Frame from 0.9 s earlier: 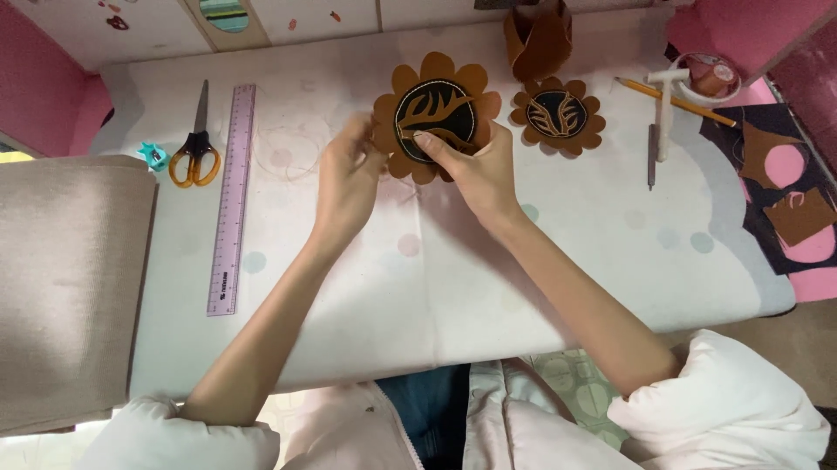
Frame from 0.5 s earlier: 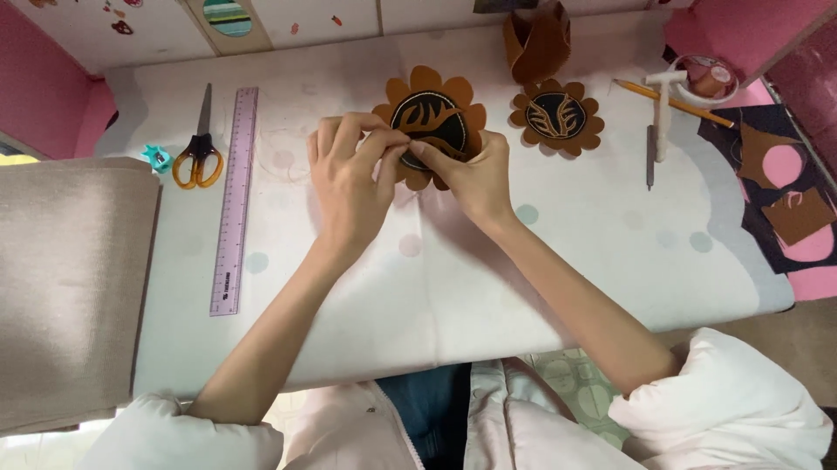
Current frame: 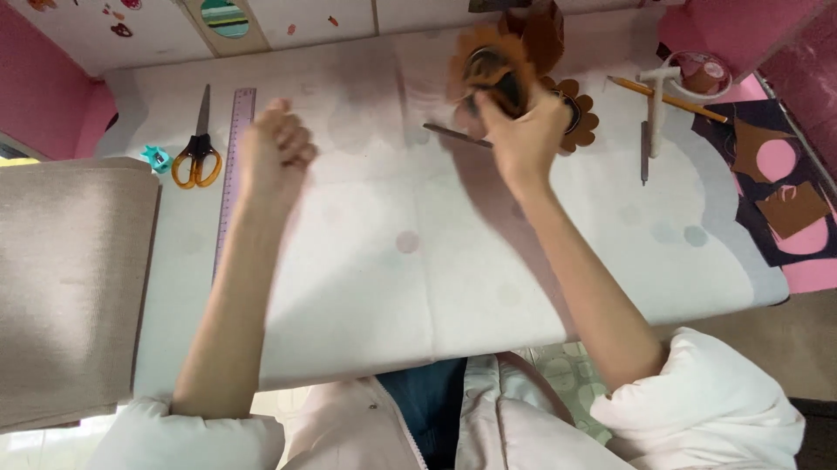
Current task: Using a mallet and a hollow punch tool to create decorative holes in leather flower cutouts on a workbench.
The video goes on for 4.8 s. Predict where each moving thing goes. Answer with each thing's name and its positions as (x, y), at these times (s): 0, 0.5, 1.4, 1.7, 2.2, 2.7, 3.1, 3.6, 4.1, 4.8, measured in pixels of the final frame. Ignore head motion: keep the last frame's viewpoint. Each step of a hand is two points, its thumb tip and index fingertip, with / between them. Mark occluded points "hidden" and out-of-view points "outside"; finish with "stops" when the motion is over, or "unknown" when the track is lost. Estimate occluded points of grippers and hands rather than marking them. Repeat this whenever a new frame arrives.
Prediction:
brown leather flower with black center and antler motif: (492, 78) (562, 52) (485, 93) (560, 61) (484, 94) (429, 135) (472, 103) (496, 94) (454, 114) (441, 123)
sewing needle with tan thread: (279, 107) (290, 108) (311, 109) (303, 135) (292, 171) (410, 157) (385, 158) (354, 160) (323, 161) (412, 148)
left hand: (289, 113)/(288, 110) (126, 103)/(163, 99) (319, 124)/(321, 126) (156, 105)/(166, 107) (301, 149)/(268, 117) (406, 168)/(410, 164) (297, 107)/(299, 104) (224, 128)/(228, 104) (290, 113)/(301, 90) (411, 153)/(412, 156)
right hand: (480, 94)/(490, 79) (541, 60)/(554, 68) (474, 110)/(481, 106) (535, 77)/(545, 79) (475, 110)/(485, 111) (424, 150)/(433, 164) (462, 119)/(467, 128) (477, 109)/(486, 110) (441, 129)/(451, 119) (423, 141)/(438, 140)

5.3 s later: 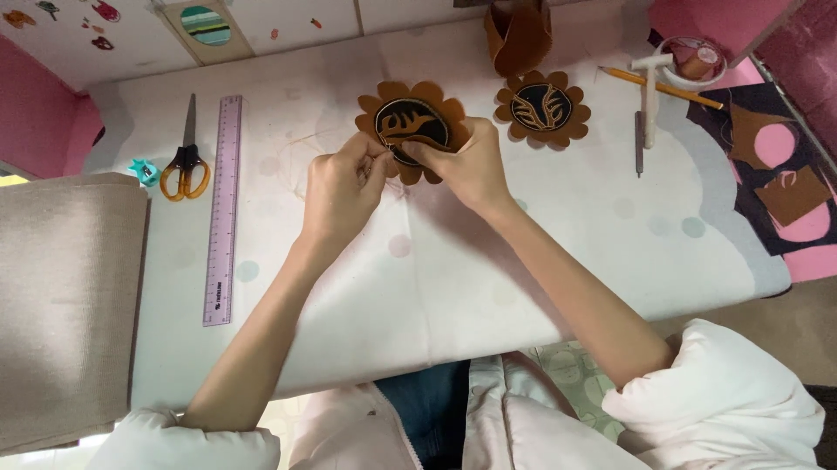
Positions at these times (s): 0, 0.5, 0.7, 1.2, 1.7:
brown leather flower with black center and antler motif: (411, 129) (391, 146) (404, 131) (406, 128) (412, 118)
sewing needle with tan thread: (390, 149) (372, 157) (384, 148) (368, 138) (335, 120)
left hand: (387, 158)/(388, 162) (376, 165)/(372, 172) (375, 158)/(370, 169) (354, 134)/(360, 145) (322, 120)/(355, 147)
right hand: (400, 147)/(419, 163) (396, 158)/(412, 177) (405, 148)/(416, 167) (388, 148)/(403, 149) (398, 138)/(409, 134)

